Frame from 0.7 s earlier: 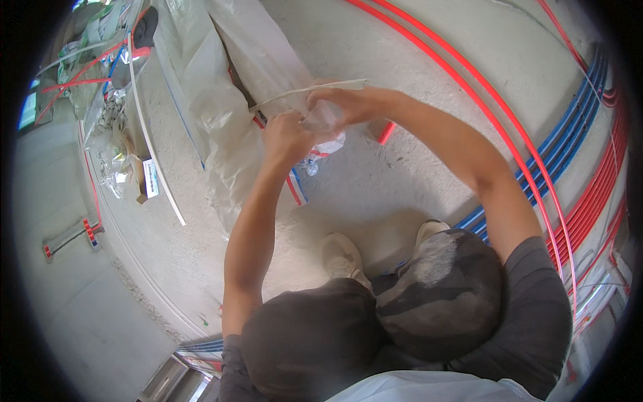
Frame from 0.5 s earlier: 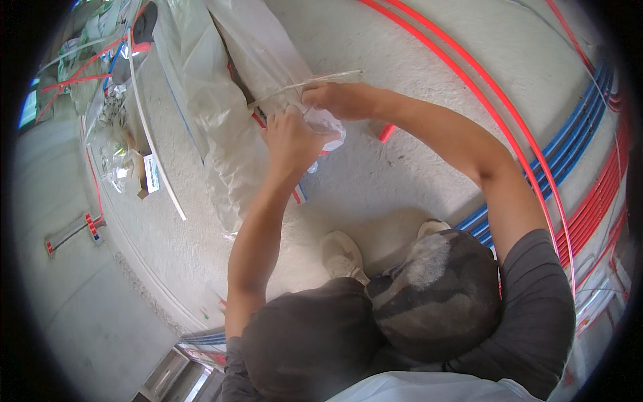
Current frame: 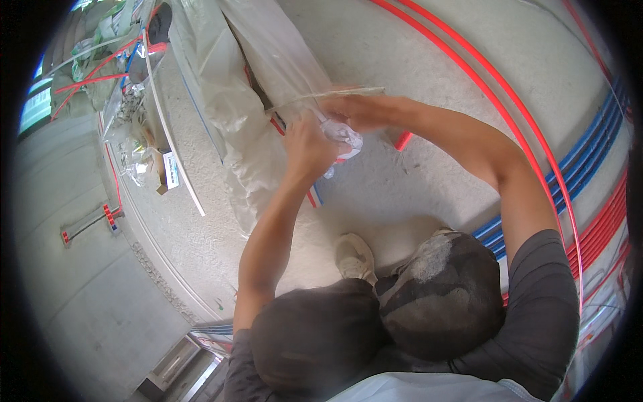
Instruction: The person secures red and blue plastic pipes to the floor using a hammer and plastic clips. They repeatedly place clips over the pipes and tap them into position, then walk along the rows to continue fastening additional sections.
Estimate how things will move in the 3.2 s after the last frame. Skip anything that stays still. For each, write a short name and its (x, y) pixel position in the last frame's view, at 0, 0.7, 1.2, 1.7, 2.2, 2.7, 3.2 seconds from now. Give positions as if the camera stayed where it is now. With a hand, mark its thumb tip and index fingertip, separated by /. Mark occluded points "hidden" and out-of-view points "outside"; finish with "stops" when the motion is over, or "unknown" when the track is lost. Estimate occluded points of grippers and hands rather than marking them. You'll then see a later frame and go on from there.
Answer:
left hand: (342, 146)/(320, 124) (335, 144)/(321, 123) (344, 133)/(337, 121) (334, 139)/(334, 127) (339, 139)/(323, 127) (311, 149)/(296, 124) (307, 146)/(295, 118)
right hand: (340, 121)/(335, 118) (349, 137)/(342, 123) (353, 128)/(342, 118) (353, 131)/(343, 112) (347, 132)/(340, 117) (346, 142)/(333, 125) (309, 142)/(315, 128)

